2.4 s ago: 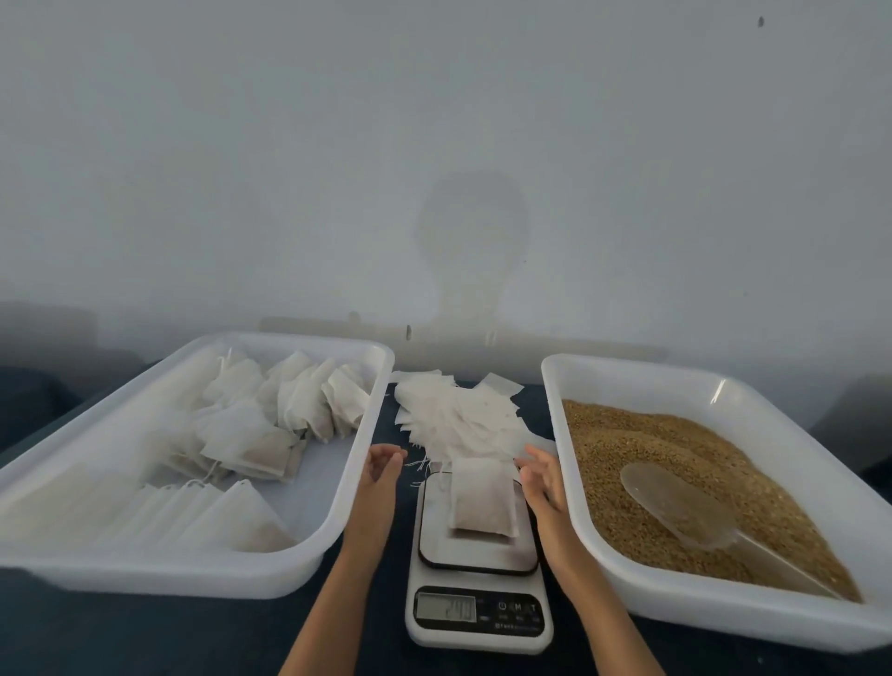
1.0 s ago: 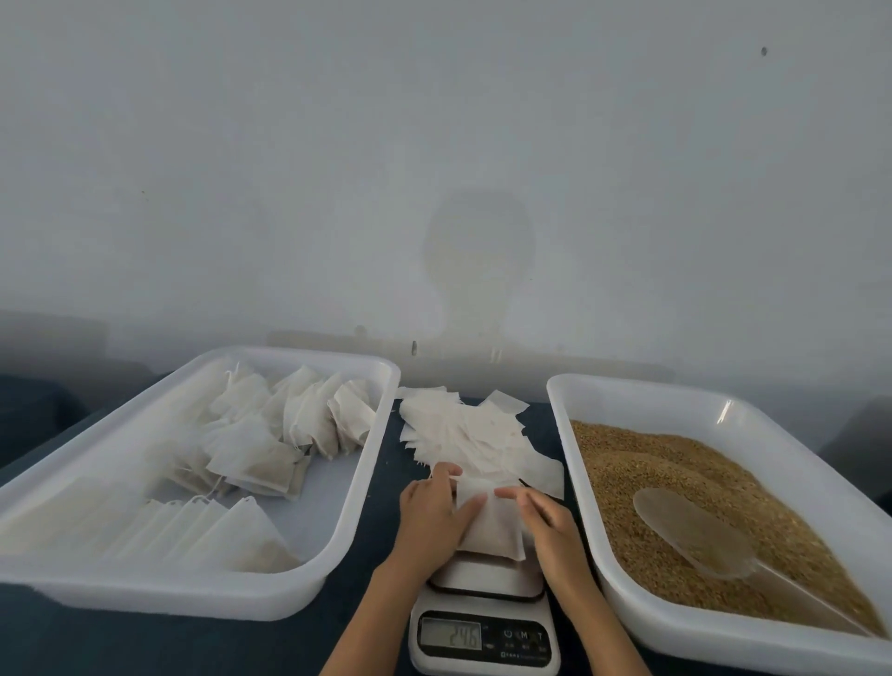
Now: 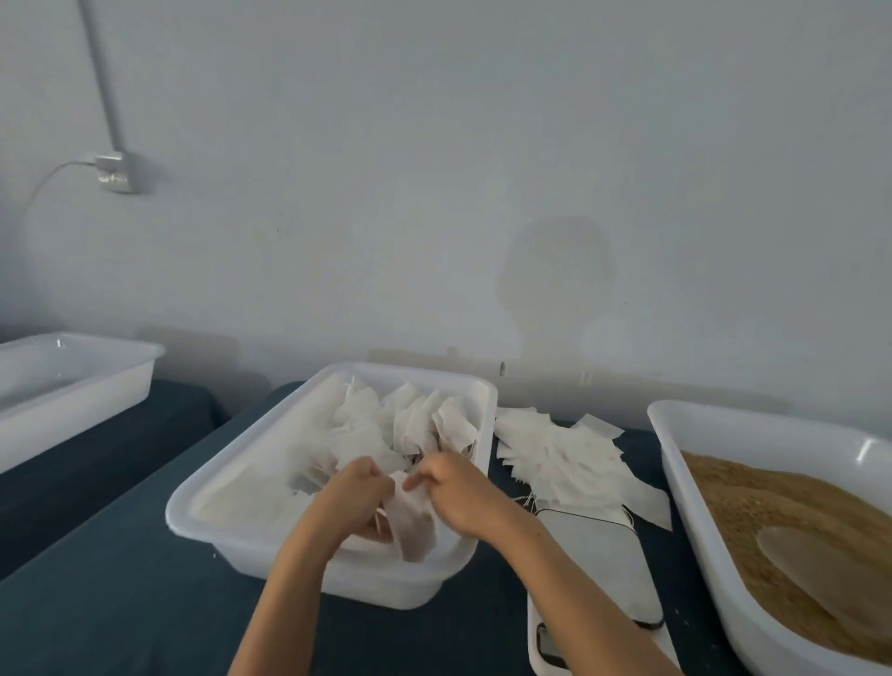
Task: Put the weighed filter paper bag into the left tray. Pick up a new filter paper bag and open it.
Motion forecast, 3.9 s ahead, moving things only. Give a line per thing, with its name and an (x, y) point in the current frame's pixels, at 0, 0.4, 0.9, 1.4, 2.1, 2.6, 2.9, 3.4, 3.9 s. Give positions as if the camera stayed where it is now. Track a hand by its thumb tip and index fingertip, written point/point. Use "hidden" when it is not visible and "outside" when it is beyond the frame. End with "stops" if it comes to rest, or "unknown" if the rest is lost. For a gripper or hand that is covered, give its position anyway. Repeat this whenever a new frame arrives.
grain-filled white filter paper bag: (408, 521) (390, 530) (380, 518) (376, 532) (407, 557) (395, 555) (399, 549) (404, 538) (366, 537)
white drawstring filter paper bag: hidden hidden hidden hidden (571, 456) (608, 396) (641, 385) (661, 403) (697, 428)
left hand: (380, 492)/(385, 492) (374, 527)/(373, 529) (380, 539)/(354, 527) (392, 485)/(375, 468) (440, 470)/(436, 461) (428, 545)/(434, 539) (441, 544)/(443, 559) (389, 517)/(418, 518) (360, 464)/(367, 452)
right hand: (433, 481)/(402, 487) (413, 549)/(424, 551) (400, 552)/(389, 549) (520, 442)/(487, 454) (596, 453)/(590, 460) (644, 392)/(639, 403) (668, 386)/(658, 394) (700, 405)/(690, 415) (733, 435)/(724, 443)

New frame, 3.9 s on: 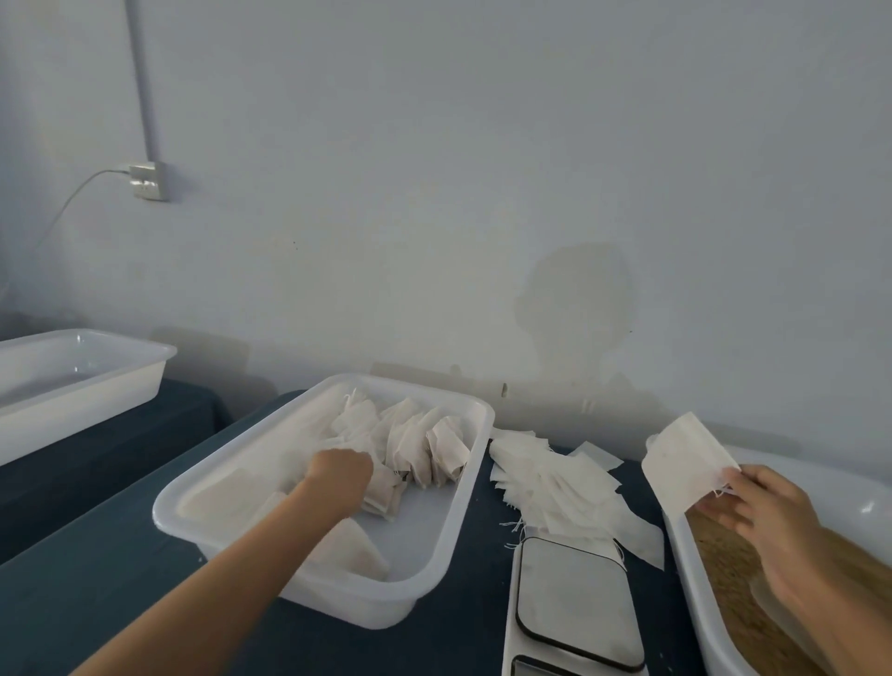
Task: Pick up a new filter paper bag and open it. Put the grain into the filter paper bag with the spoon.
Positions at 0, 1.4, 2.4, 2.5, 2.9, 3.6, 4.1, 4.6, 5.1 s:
white drawstring filter paper bag: (687, 464) (812, 581) (822, 590) (844, 611) (814, 581) (761, 514) (779, 571) (817, 598) (810, 609)
clear plastic scoop: (778, 608) (778, 608) (778, 608) (778, 608) (778, 608) outside outside outside outside
left hand: (348, 478)/(357, 466) (816, 546)/(812, 567) (799, 548)/(829, 560) (801, 554)/(825, 577) (820, 571)/(815, 567) (765, 536)/(774, 525) (774, 560)/(789, 565) (832, 593)/(812, 574) (836, 603)/(815, 580)
right hand: (724, 474)/(713, 482) (805, 562)/(831, 587) (847, 572)/(860, 598) (850, 576)/(860, 602) (876, 587)/(888, 611) (873, 631)/(833, 622) outside outside outside

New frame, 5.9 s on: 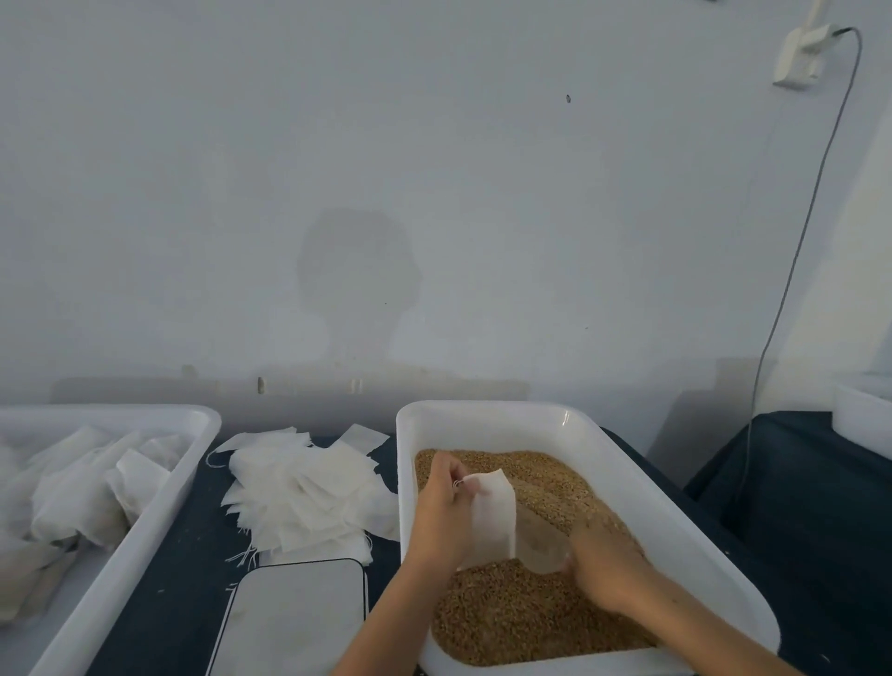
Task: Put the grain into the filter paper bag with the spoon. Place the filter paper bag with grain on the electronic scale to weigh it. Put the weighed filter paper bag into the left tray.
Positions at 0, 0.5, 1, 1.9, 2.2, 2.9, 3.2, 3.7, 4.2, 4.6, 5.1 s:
white drawstring filter paper bag: (486, 520) (503, 497) (349, 503) (300, 594) (300, 594) (304, 588) (300, 588) (357, 495) (505, 559) (472, 552) (457, 474)
clear plastic scoop: (541, 544) (532, 553) (532, 553) (532, 553) (532, 553) (532, 553) (532, 553) (532, 553) (532, 553) (532, 548) (526, 583)
left hand: (468, 475)/(465, 483) (496, 457)/(496, 454) (325, 486)/(311, 517) (226, 577)/(221, 561) (216, 582)/(216, 564) (258, 557)/(271, 540) (295, 541)/(297, 540) (366, 451)/(358, 454) (518, 506)/(511, 499) (468, 500)/(477, 476) (447, 486)/(454, 455)
right hand: (561, 558)/(561, 535) (496, 491)/(490, 477) (354, 479)/(368, 498) (354, 570)/(354, 538) (360, 571)/(360, 536) (335, 554)/(333, 524) (320, 532)/(309, 519) (387, 432)/(364, 442) (525, 497)/(515, 504) (563, 568)/(567, 564) (568, 565)/(557, 563)

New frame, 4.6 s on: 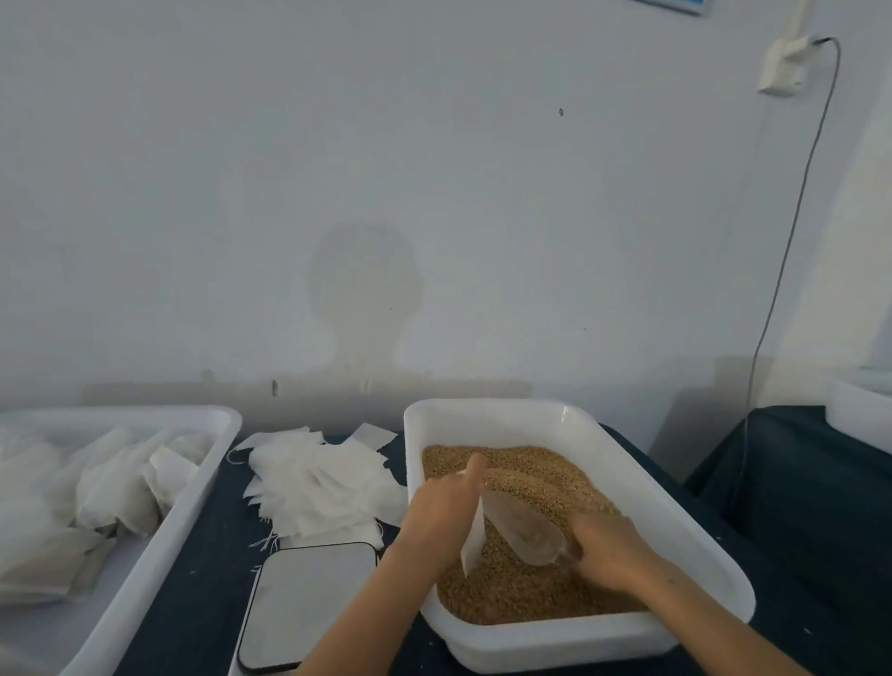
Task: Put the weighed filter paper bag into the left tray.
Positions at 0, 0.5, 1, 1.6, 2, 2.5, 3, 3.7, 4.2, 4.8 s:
white drawstring filter paper bag: (474, 534) (460, 462) (481, 498) (471, 511) (472, 507) (439, 457) (320, 534) (323, 521) (312, 523) (321, 558)
clear plastic scoop: (531, 532) (525, 563) (555, 495) (521, 463) (543, 472) (524, 545) stops
left hand: (469, 487)/(478, 464) (450, 473)/(456, 446) (468, 499)/(480, 492) (481, 500)/(478, 497) (457, 481)/(468, 477) (426, 423)/(424, 428) (309, 494)/(299, 479) (305, 587)/(292, 553) (285, 581)/(286, 576) (272, 574)/(265, 557)
right hand: (559, 549)/(563, 545) (563, 545)/(552, 543) (608, 504)/(607, 498) (578, 436)/(544, 421) (587, 479)/(580, 450) (565, 558)/(562, 532) (320, 514)/(327, 514) (335, 502)/(337, 510) (327, 502)/(329, 509) (326, 534)/(327, 544)

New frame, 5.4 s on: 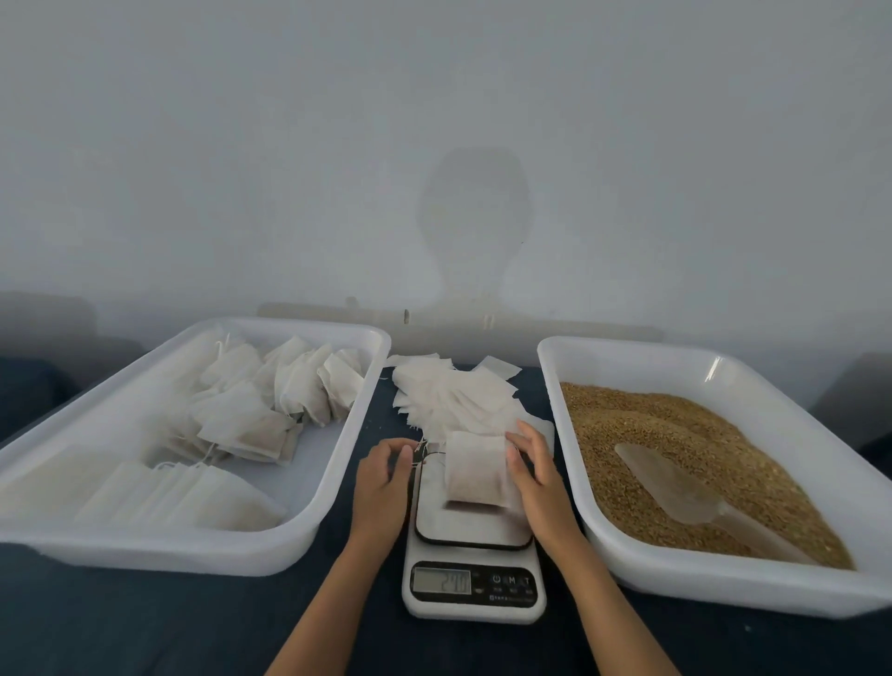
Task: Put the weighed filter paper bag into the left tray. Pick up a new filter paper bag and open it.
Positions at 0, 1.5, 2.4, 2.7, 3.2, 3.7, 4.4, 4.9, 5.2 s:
white drawstring filter paper bag: (475, 470) (374, 384) (248, 501) (248, 501) (248, 501) (248, 501) (248, 501) hidden hidden
white drawstring filter paper bag: hidden hidden hidden hidden (473, 389) (469, 388) (636, 365) (650, 435) (651, 431)
left hand: (404, 448)/(416, 443) (358, 363)/(350, 364) (214, 474)/(198, 431) (392, 382)/(393, 372) (455, 409)/(461, 401) (432, 403)/(443, 400) (593, 371)/(590, 376) (656, 395)/(655, 422) (656, 403)/(664, 423)
right hand: (506, 450)/(509, 420) (380, 352)/(381, 329) (299, 394)/(288, 390) (463, 359)/(452, 358) (483, 403)/(495, 393) (503, 386)/(501, 398) (670, 346)/(672, 381) (641, 415)/(628, 420) (654, 397)/(630, 417)

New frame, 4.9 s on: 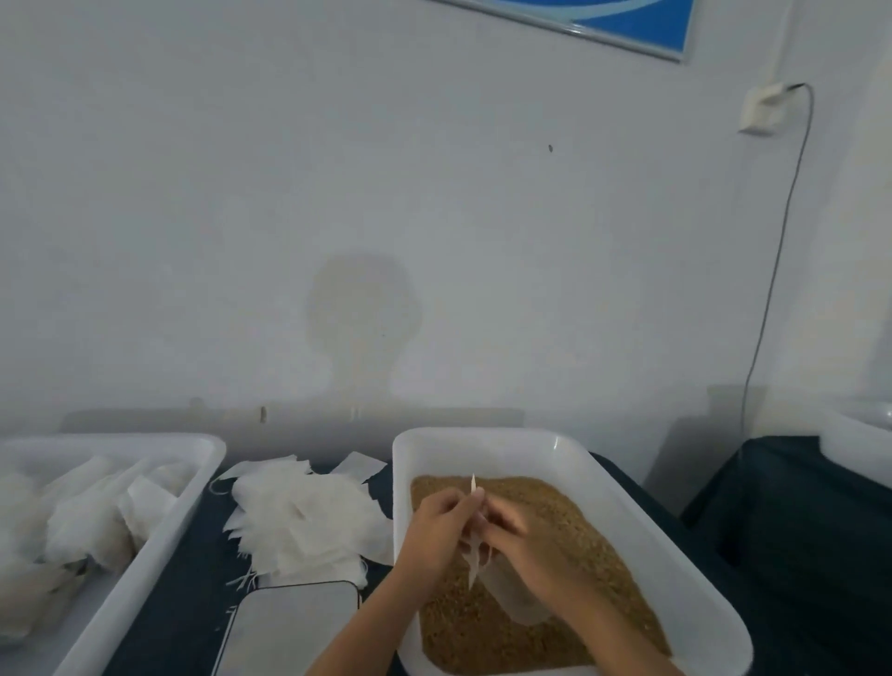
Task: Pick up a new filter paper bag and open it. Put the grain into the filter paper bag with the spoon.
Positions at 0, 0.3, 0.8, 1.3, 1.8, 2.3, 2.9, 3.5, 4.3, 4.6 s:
white drawstring filter paper bag: (474, 537) (476, 532) (476, 545) (474, 554) (498, 534) (464, 559) (476, 563) (462, 500) (478, 556) (478, 563)
clear plastic scoop: (517, 594) (517, 594) (517, 594) (517, 594) (517, 594) (507, 600) (537, 545) (527, 553) (544, 524) (542, 517)
left hand: (480, 492)/(479, 521) (479, 501)/(485, 523) (487, 513)/(495, 537) (480, 526)/(471, 526) (502, 519)/(486, 528) (448, 498)/(444, 523) (442, 493)/(445, 510) (459, 495)/(463, 494) (493, 544)/(483, 539) (492, 545)/(483, 537)
right hand: (465, 516)/(453, 523) (475, 496)/(458, 518) (483, 504)/(476, 540) (478, 513)/(483, 542) (496, 509)/(489, 529) (529, 630)/(525, 576) (580, 525)/(565, 523) (554, 567)/(555, 556) (596, 513)/(611, 507) (587, 503)/(593, 496)

